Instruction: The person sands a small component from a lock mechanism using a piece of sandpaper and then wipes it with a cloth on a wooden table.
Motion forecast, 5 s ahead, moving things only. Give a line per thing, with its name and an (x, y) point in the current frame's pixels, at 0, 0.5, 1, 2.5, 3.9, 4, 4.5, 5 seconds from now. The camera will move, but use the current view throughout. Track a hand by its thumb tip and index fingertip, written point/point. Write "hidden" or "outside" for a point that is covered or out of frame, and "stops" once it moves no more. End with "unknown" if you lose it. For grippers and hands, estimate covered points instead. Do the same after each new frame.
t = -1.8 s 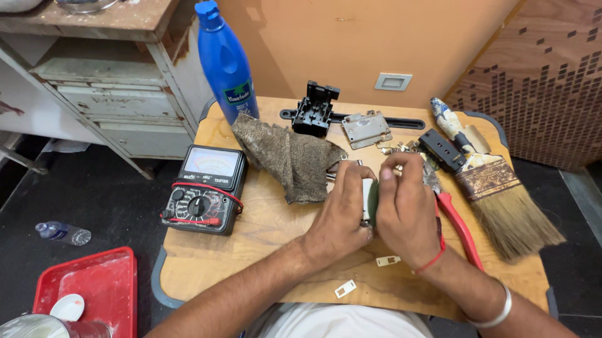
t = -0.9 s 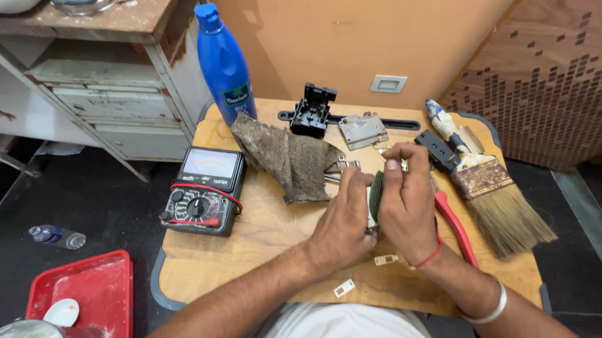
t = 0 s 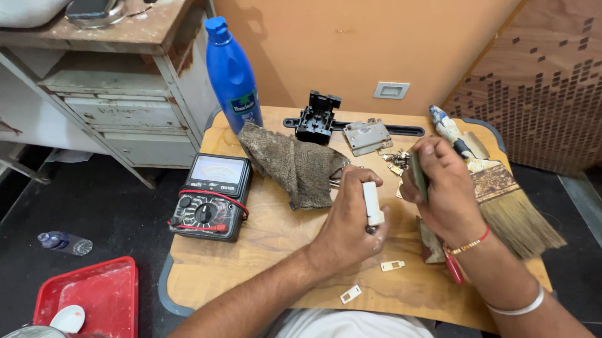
green sandpaper piece: (419, 177) (395, 194) (385, 206) (383, 207) (379, 215) (385, 207) (377, 217) (386, 207)
left hand: (384, 211)/(374, 178) (372, 215)/(373, 173) (387, 213)/(367, 190) (377, 219)/(370, 189) (379, 219)/(372, 189) (377, 220)/(370, 189) (382, 217)/(373, 190) (389, 225)/(375, 195)
right hand: (428, 150)/(417, 155) (403, 189)/(393, 173) (397, 184)/(395, 185) (395, 185)/(393, 185) (393, 187)/(391, 187) (396, 186)/(393, 185) (392, 186)/(389, 186) (397, 180)/(394, 177)

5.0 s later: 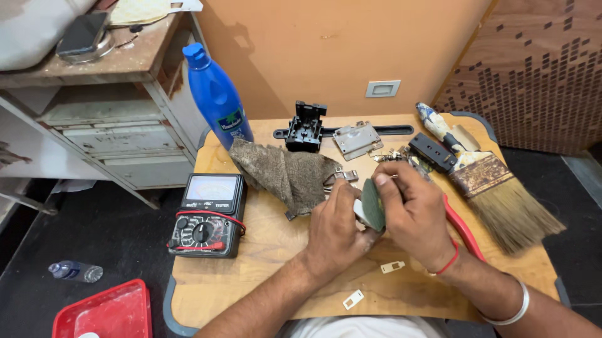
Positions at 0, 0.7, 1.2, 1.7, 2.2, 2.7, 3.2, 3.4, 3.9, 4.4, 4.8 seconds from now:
white plastic switch component: (360, 211) (361, 212) (359, 213) (353, 203) (353, 206) (353, 201) (351, 199) (356, 205) (364, 211) (352, 202) (377, 214)
green sandpaper piece: (373, 205) (374, 204) (368, 212) (362, 222) (364, 214) (363, 213) (359, 215) (368, 202) (378, 193) (372, 205) (410, 166)
left hand: (378, 222)/(361, 193) (374, 226)/(357, 196) (380, 225)/(361, 193) (375, 214)/(360, 189) (375, 218)/(359, 190) (378, 225)/(361, 186) (376, 224)/(361, 187) (378, 229)/(361, 190) (376, 228)/(359, 187) (375, 214)/(350, 182) (382, 232)/(369, 196)
right hand: (381, 176)/(378, 174) (383, 178)/(380, 178) (378, 183)/(376, 179) (373, 188)/(371, 184) (369, 186)/(369, 183) (369, 186)/(371, 182) (371, 185)/(372, 181) (374, 180)/(374, 178) (385, 169)/(384, 170) (375, 180)/(376, 182) (412, 147)/(408, 144)

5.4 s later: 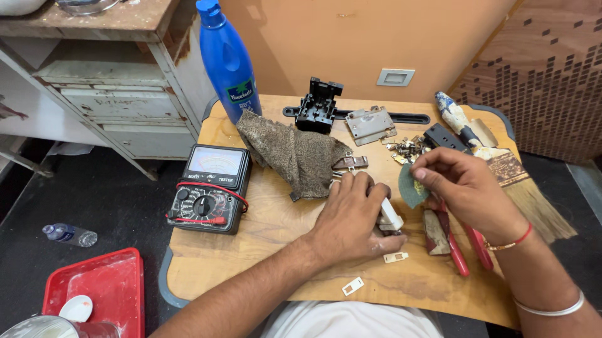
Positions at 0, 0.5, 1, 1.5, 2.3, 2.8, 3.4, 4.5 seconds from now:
white plastic switch component: (390, 215) (379, 205) (368, 207) (372, 204) (365, 209) (373, 207) (369, 206) (366, 208)
green sandpaper piece: (412, 185) (410, 199) (381, 205) (388, 199) (378, 212) (389, 199) (382, 200) (375, 201)
left hand: (400, 244)/(382, 197) (366, 219)/(381, 176) (370, 224)/(360, 206) (369, 220)/(362, 206) (367, 221)/(366, 198) (369, 220)/(362, 206) (368, 222)/(362, 202) (366, 223)/(361, 207)
right hand: (418, 174)/(413, 170) (410, 183)/(401, 181) (392, 192)/(385, 182) (395, 186)/(383, 178) (396, 190)/(382, 182) (396, 184)/(384, 177) (392, 185)/(380, 179) (387, 187)/(375, 179)

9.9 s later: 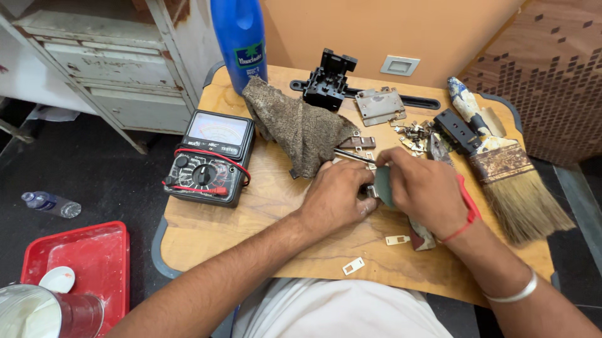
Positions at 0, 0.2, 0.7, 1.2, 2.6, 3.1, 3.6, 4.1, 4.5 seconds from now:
white plastic switch component: (372, 191) (373, 189) (373, 191) (371, 193) (379, 194) (398, 176) (389, 157) (403, 186) (412, 184)
green sandpaper piece: (384, 186) (388, 195) (389, 194) (382, 190) (390, 188) (447, 162) (428, 167) (437, 177) (439, 184)
left hand: (373, 204)/(371, 187) (373, 203)/(371, 187) (374, 205)/(371, 186) (372, 205)/(370, 189) (378, 207)/(371, 192) (381, 190)/(387, 160) (391, 173)/(370, 157) (424, 191)/(411, 162) (420, 198)/(436, 152)
right hand: (395, 172)/(384, 165) (396, 178)/(383, 169) (398, 175)/(387, 169) (393, 171)/(383, 165) (402, 172)/(391, 165) (464, 141)/(457, 134) (451, 154)/(441, 154) (454, 147)/(449, 140) (457, 154)/(462, 145)

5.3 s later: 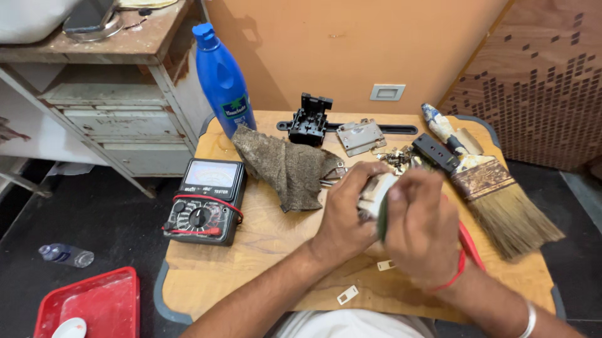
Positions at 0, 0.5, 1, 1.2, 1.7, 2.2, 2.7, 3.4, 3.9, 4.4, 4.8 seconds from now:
white plastic switch component: (375, 195) (380, 196) (390, 201) (378, 192) (382, 200) (380, 199) (383, 202) (380, 203) (378, 202) (378, 207) (379, 207)
green sandpaper piece: (384, 214) (391, 207) (405, 200) (411, 197) (401, 204) (393, 215) (393, 208) (389, 208) (386, 206) (384, 205) (386, 216)
left hand: (396, 207)/(387, 171) (388, 212)/(383, 169) (393, 214)/(396, 173) (389, 199)/(384, 166) (391, 217)/(389, 177) (391, 217)/(385, 175) (388, 220)/(383, 178) (390, 217)/(382, 179) (384, 219)/(379, 179) (391, 236)/(380, 183) (387, 225)/(382, 183)
right hand: (404, 174)/(413, 165) (405, 178)/(407, 169) (413, 175)/(420, 163) (425, 171)/(435, 164) (409, 182)/(411, 173) (401, 191)/(405, 188) (402, 192)/(406, 186) (398, 190)/(403, 187) (396, 188)/(400, 184) (394, 184)/(401, 179) (394, 190)/(404, 184)

